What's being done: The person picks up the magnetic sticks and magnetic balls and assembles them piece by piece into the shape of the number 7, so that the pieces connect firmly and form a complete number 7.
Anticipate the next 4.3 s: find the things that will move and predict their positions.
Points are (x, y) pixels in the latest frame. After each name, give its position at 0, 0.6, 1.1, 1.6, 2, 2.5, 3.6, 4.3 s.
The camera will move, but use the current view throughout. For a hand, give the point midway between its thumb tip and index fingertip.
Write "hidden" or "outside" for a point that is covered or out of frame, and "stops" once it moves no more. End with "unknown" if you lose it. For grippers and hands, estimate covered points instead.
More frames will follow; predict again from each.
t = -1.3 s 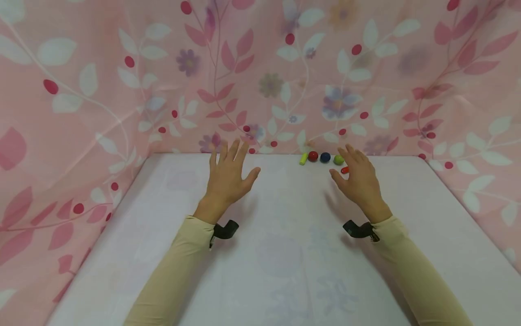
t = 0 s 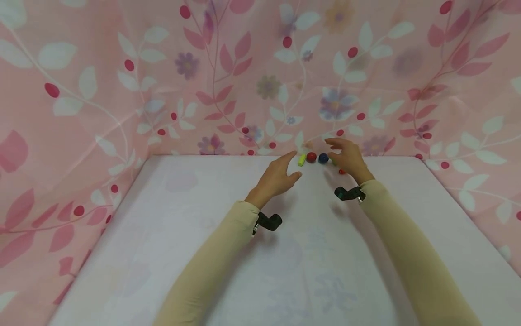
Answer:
red magnetic ball: (312, 158) (312, 158) (311, 157) (310, 155) (310, 151) (305, 153) (280, 179) (263, 198)
left hand: (297, 162) (302, 169) (304, 174) (304, 171) (296, 163) (287, 163) (260, 182) (249, 196)
right hand: (326, 146) (313, 149) (309, 154) (309, 154) (307, 150) (302, 152) (277, 179) (260, 199)

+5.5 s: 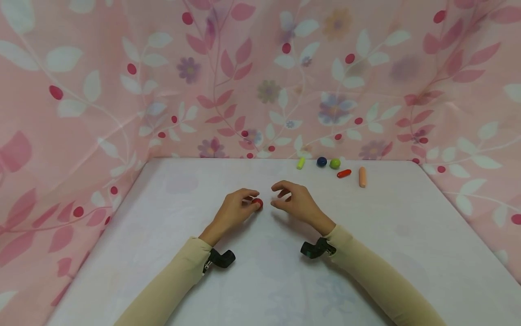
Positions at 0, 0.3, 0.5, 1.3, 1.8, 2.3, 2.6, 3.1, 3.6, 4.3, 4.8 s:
right hand: (270, 197) (280, 195) (283, 194) (286, 196) (283, 199) (284, 199) (286, 195) (296, 184) (304, 170) (303, 161) (300, 161)

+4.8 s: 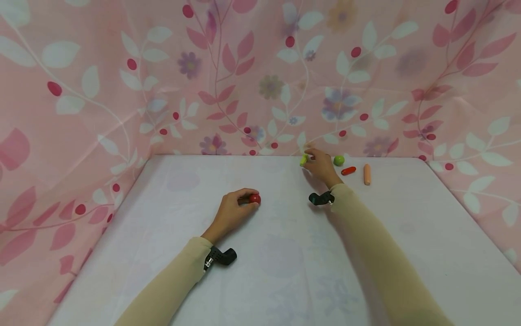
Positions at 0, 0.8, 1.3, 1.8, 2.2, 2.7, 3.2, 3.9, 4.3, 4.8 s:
yellow-green magnetic stick: (304, 160) (305, 163) (303, 164) (304, 163) (304, 160) (300, 160) (297, 163) (294, 173) (290, 176) (282, 182)
right hand: (303, 158) (304, 164) (303, 166) (304, 164) (304, 161) (300, 161) (297, 164) (293, 174) (289, 177) (282, 183)

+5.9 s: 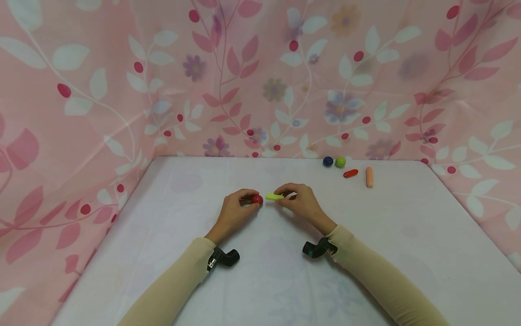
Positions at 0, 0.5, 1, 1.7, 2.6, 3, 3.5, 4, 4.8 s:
right hand: (274, 198) (272, 201) (272, 202) (272, 202) (286, 187) (296, 178) (308, 171) (319, 165) (330, 159)

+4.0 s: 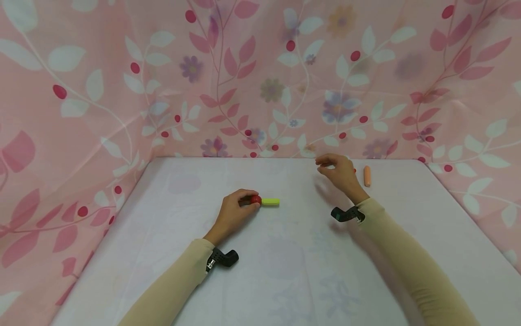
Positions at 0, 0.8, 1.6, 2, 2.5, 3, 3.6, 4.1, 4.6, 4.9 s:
dark blue magnetic ball: (326, 161) (326, 161) (326, 161) (325, 163) (326, 165) (328, 165) (327, 164) (324, 167) (321, 169) (318, 170)
right hand: (316, 165) (328, 158) (325, 159) (324, 162) (324, 164) (326, 164) (324, 164) (322, 166) (319, 168) (317, 170)

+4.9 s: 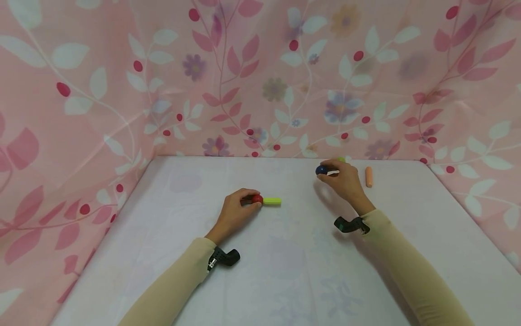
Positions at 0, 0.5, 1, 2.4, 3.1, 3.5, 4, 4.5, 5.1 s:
dark blue magnetic ball: (321, 170) (316, 177) (308, 186) (291, 199) (289, 199) stops
right hand: (319, 170) (312, 178) (305, 187) (288, 200) stops

